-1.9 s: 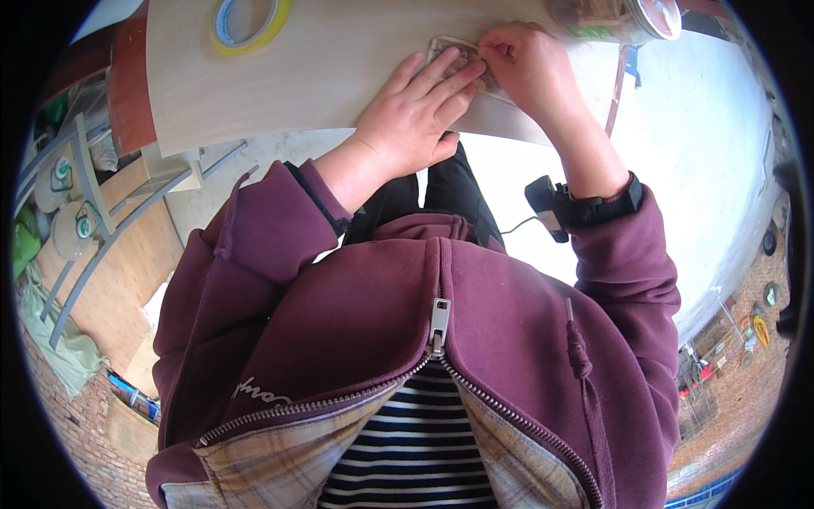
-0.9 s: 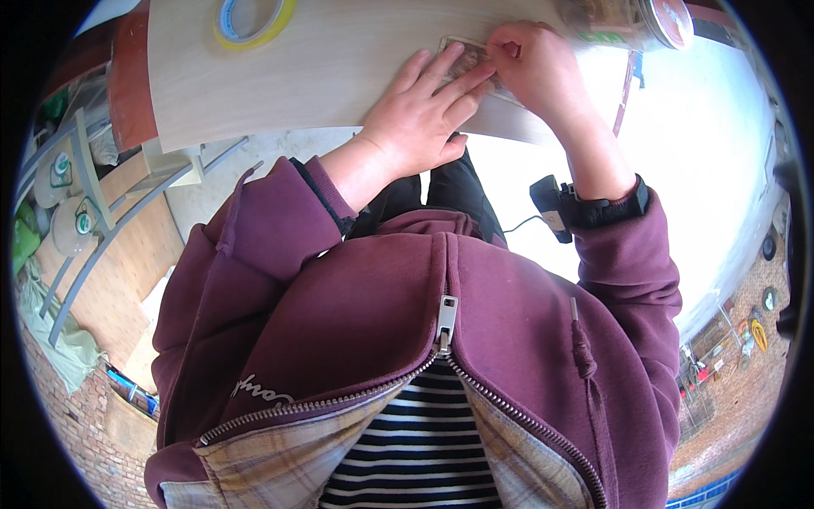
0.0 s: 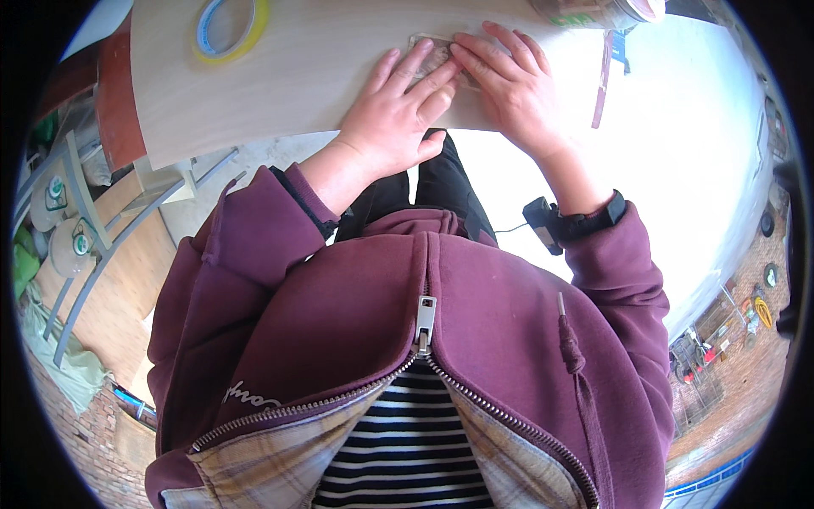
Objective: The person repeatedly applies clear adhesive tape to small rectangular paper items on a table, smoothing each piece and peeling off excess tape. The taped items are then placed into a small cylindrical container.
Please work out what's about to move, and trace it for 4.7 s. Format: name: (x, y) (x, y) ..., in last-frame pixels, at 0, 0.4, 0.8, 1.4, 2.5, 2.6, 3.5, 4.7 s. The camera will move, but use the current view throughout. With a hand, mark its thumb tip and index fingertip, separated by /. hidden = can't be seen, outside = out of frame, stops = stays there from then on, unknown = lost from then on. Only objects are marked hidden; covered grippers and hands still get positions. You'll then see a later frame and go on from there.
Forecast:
yellowish roll of clear tape: (230, 27) (230, 27) (230, 27) (230, 27) (230, 27) (230, 27) (261, 71) hidden
left hand: (439, 130)/(452, 85) (438, 127)/(450, 82) (437, 128)/(450, 81) (437, 125)/(448, 83) (438, 128)/(444, 80) (437, 126)/(446, 76) (277, 120)/(267, 90) (193, 379)/(341, 286)
right hand: (483, 81)/(458, 51) (499, 88)/(478, 54) (497, 72)/(512, 53) (497, 58)/(497, 37) (493, 83)/(476, 48) (491, 77)/(474, 47) (463, 93)/(483, 17) (547, 391)/(552, 439)

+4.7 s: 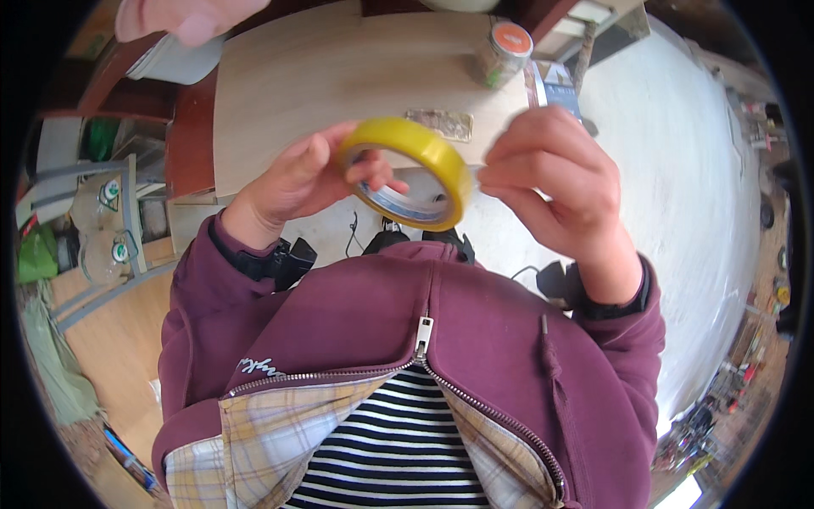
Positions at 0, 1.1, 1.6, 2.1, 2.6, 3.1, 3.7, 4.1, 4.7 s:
yellowish roll of clear tape: (404, 174) (128, 240) (151, 236) (285, 106) (322, 112) stops
strip of clear tape: (473, 178) (684, 365) (578, 317) (543, 152) (503, 135) (455, 135) (443, 128) (441, 127) (436, 121)
left hand: (324, 140)/(387, 149) (140, 306)/(155, 324) (170, 295)/(188, 313) (289, 132)/(286, 134) (262, 121)/(252, 118) (425, 152)/(430, 137) (430, 147)/(429, 166) (432, 141)/(428, 164) (432, 137)/(428, 159)
right hand: (495, 184)/(494, 171) (734, 382)/(730, 383) (599, 148)/(601, 176) (554, 161)/(558, 151) (505, 141)/(514, 129) (484, 123)/(490, 115) (450, 100)/(453, 96) (441, 103)/(441, 100) (435, 104)/(436, 98)

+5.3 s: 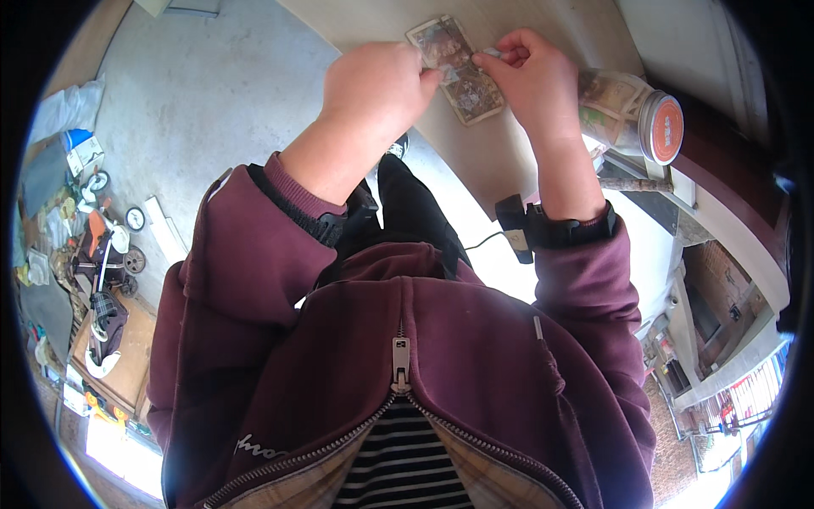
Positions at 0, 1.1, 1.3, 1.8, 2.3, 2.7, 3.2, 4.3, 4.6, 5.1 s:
worn brown banknote: (455, 70) (452, 47) (481, 42) (642, 81) hidden hidden hidden hidden hidden hidden
strip of clear tape: (458, 69) (463, 61) (481, 61) (549, 52) (536, 246) outside hidden hidden outside outside
left hand: (436, 72)/(397, 87) (418, 71)/(367, 89) (421, 93)/(387, 99) unknown
right hand: (472, 60)/(500, 48) (501, 40)/(520, 17) (515, 40)/(561, 3) (615, 47)/(693, 5) unknown

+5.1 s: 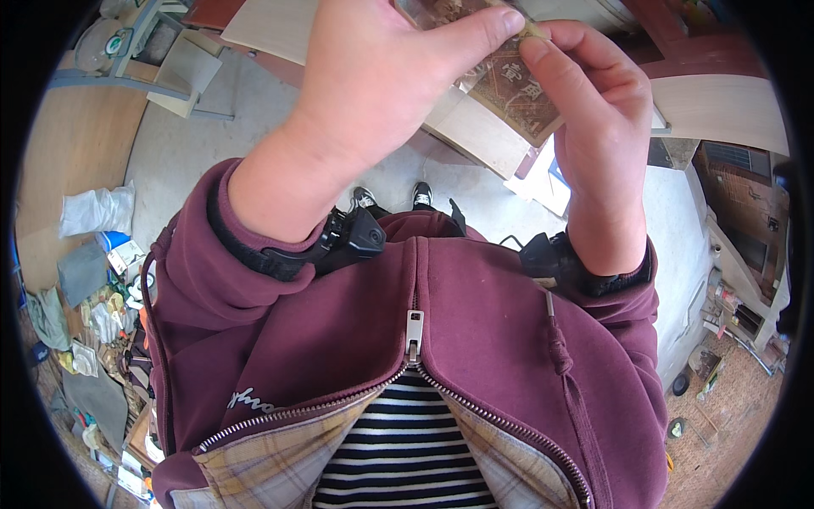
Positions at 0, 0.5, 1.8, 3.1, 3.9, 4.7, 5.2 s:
worn brown banknote: (483, 51) (480, 50) (501, 52) (482, 47) (493, 45) stops
strip of clear tape: (481, 66) (482, 65) hidden (518, 52) hidden hidden hidden
left hand: (507, 18)/outside (498, 21)/outside (518, 26)/outside (489, 34)/outside (490, 29)/(491, 10) (485, 23)/(485, 4) (489, 28)/(487, 5)
right hand: (524, 47)/(512, 38) (514, 47)/(507, 43) (554, 55)/(542, 33) (549, 36)/(541, 41) (534, 37)/(529, 39) (558, 27)/(550, 16) (560, 29)/(548, 17)

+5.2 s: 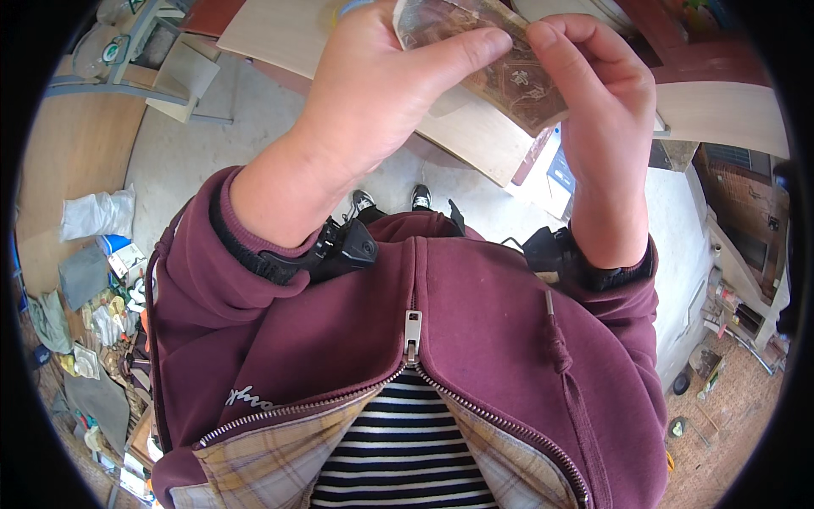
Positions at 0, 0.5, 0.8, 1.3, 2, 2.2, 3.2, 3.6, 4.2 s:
worn brown banknote: (481, 57) (487, 65) (479, 57) (472, 53) (477, 50) (480, 46) (474, 43) (467, 36) (451, 24)
left hand: (479, 43)/(477, 17) (493, 75)/(482, 31) (488, 62)/(468, 21) (485, 58)/(468, 19) (491, 51)/(476, 13) (494, 46)/(481, 13) (488, 42)/(487, 9) (481, 36)/outside (477, 29)/outside
right hand: (553, 42)/(541, 28) (552, 50)/(540, 38) (550, 50)/(537, 36) (540, 51)/(538, 38) (538, 52)/(539, 35) (538, 49)/(541, 34) (531, 54)/(521, 27) (525, 45)/(527, 29) (530, 44)/(550, 20)

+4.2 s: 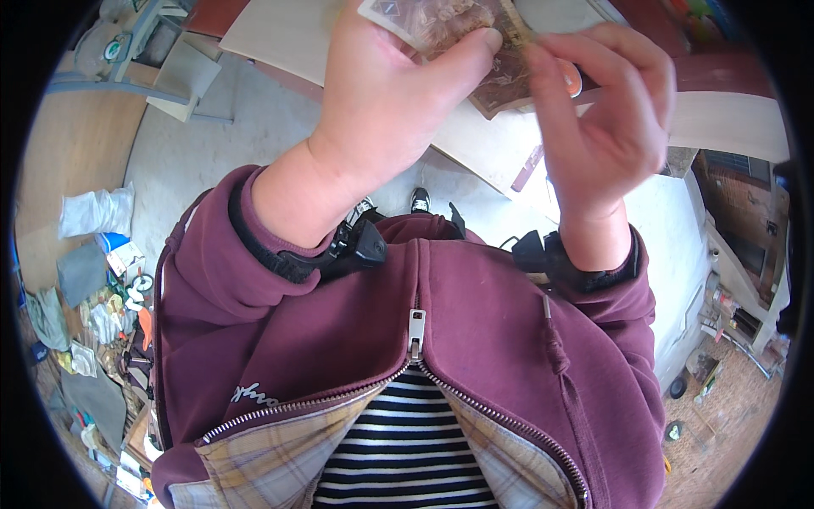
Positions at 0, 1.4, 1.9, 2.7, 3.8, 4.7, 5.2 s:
worn brown banknote: (458, 36) (482, 57) (478, 64) (468, 57) (456, 41) (464, 57) (468, 67)
left hand: (483, 41)/(471, 2) (505, 67)/(501, 30) (491, 51)/(492, 44) (471, 37)/(477, 33) (441, 25)/outside (467, 37)/(464, 37) (479, 67)/(480, 44)
right hand: (535, 57)/(556, 34) (510, 46)/(514, 37) (507, 48)/(509, 36) (497, 46)/(508, 23) (508, 52)/(535, 31) (523, 50)/(526, 51) (510, 55)/(511, 64)

